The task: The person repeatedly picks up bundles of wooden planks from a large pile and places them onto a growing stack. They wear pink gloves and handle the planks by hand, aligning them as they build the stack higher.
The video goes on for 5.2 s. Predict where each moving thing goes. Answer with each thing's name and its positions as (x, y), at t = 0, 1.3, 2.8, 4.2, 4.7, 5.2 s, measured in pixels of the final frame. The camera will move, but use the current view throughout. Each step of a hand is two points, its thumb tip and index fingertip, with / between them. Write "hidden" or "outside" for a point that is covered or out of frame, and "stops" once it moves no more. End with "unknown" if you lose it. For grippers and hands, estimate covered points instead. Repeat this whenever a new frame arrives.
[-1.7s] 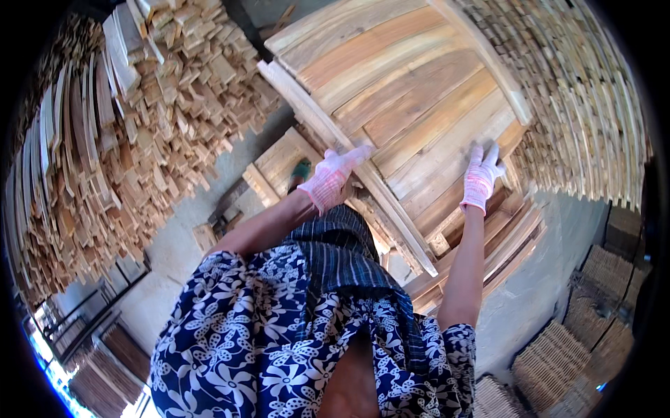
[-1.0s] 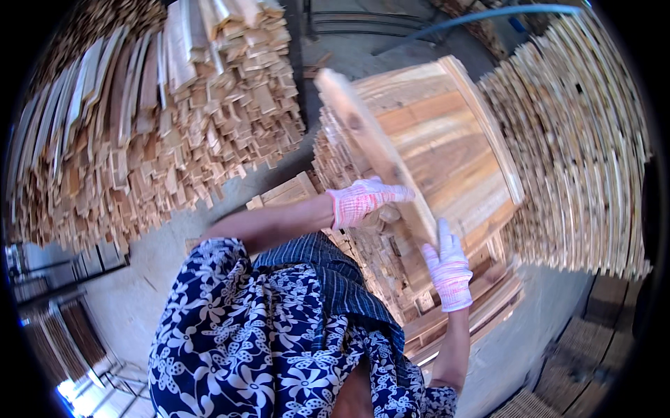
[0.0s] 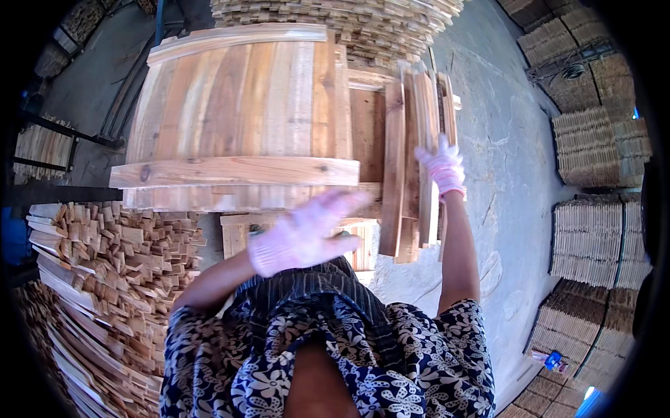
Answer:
tan wooden plank: (393, 167) (413, 152) (382, 132) stops
dark-edged wooden plank: hidden (398, 171) (402, 158) (383, 162) (384, 159) (385, 145)
small bunch of pale planks: (427, 157) (443, 159) (447, 166) (425, 143) (415, 141) (456, 162)
left hand: (354, 237)/(361, 189) (432, 141)/(413, 117) (434, 177)/(433, 160) (400, 155)/(371, 141) (395, 155)/(380, 129) (404, 120)/(385, 99)
right hand: (416, 149)/(440, 134) (440, 159)/(453, 141) (443, 168)/(455, 147) (422, 151)/(436, 138) (404, 148)/(420, 127) (454, 177)/(465, 156)

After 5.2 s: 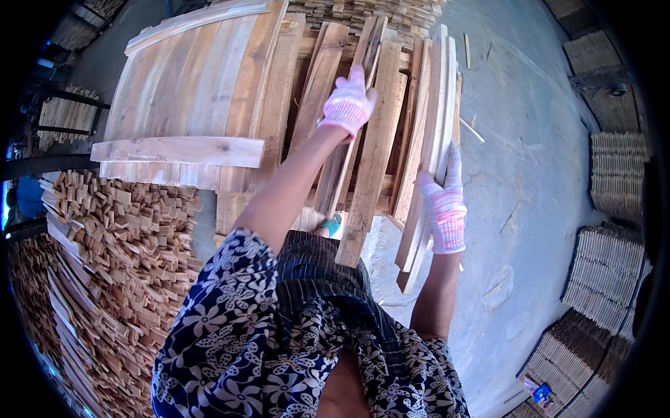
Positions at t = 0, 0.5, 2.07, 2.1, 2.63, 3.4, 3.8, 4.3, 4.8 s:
dark-edged wooden plank: (349, 125) (349, 129) (323, 114) stops
light rough-sawn plank: (375, 148) (375, 148) (337, 130) (339, 122) (344, 115) stops
small bunch of pale planks: (432, 155) (387, 124) (356, 119) (365, 124) (448, 129) (422, 128) (391, 122) stops
light brown wooden plank: (412, 131) (412, 131) (412, 131) (412, 131) (418, 133) (387, 119) (366, 121) stops
wooden plank with round knot: (446, 135) (446, 135) (446, 135) (446, 135) (446, 135) (446, 135) (446, 135) (460, 151) (439, 131)
left hand: (374, 97)/(355, 72) (363, 100)/(359, 80) (322, 232)/(327, 204) (322, 228)/(326, 201) (419, 143)/(389, 119) (399, 182)/(401, 156) (355, 232)/(364, 198) stops
right hand: (423, 174)/(450, 148) (368, 142)/(394, 112) (346, 138)/(368, 104) (355, 140)/(377, 105) (439, 144)/(457, 117) (406, 133)/(428, 113) (384, 126)/(400, 106) (448, 139)/(468, 121) (426, 138)/(451, 116)

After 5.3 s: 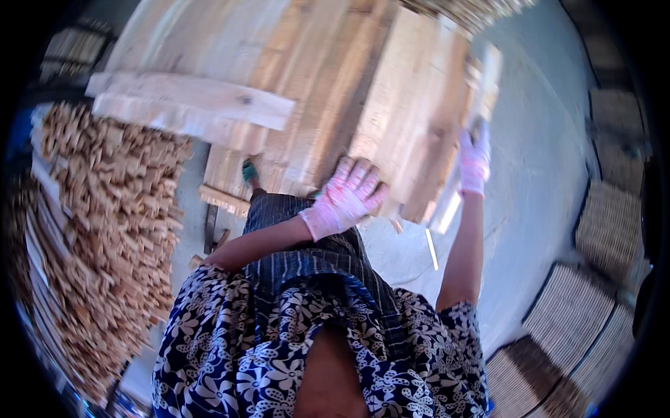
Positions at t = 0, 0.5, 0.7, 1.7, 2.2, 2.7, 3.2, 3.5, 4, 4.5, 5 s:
large bundle of wooden planks: hidden hidden hidden (54, 118) (57, 125) (63, 121) (65, 114) (61, 120) (63, 122) (60, 127) (65, 135)
left hand: (367, 211)/(384, 187) (346, 208)/(354, 171) (250, 189)/(249, 164) (51, 126)/(57, 139) (56, 124)/(54, 149) (59, 127)/(59, 147) (58, 131)/(58, 144) (51, 140)/(57, 148) (53, 133)/(55, 152) (62, 136)/(57, 152) (64, 161)/(78, 159)
right hand: (460, 129)/(477, 120) (451, 128)/(461, 122) (395, 84)/(412, 64) (60, 88)/(72, 90) (53, 102)/(69, 92) (57, 97)/(75, 87) (67, 83)/(80, 78) (61, 93)/(71, 82) (56, 103)/(64, 90) (55, 110)/(66, 93) (68, 115)/(75, 103)

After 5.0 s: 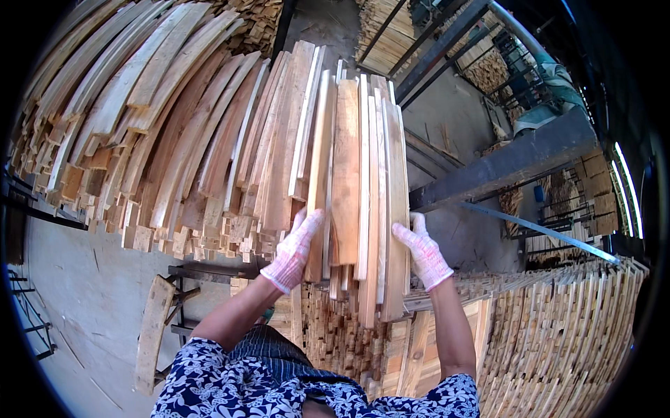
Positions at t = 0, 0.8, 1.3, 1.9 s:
large bundle of wooden planks: (359, 193) (347, 223) (337, 289) (405, 381)
left hand: (321, 213)/(308, 206) (304, 226)/(330, 232) (298, 308)/(305, 290) (371, 416)/(367, 355)
right hand: (395, 227)/(400, 211) (390, 247)/(387, 235) (387, 288)/(364, 277) (444, 399)/(430, 369)

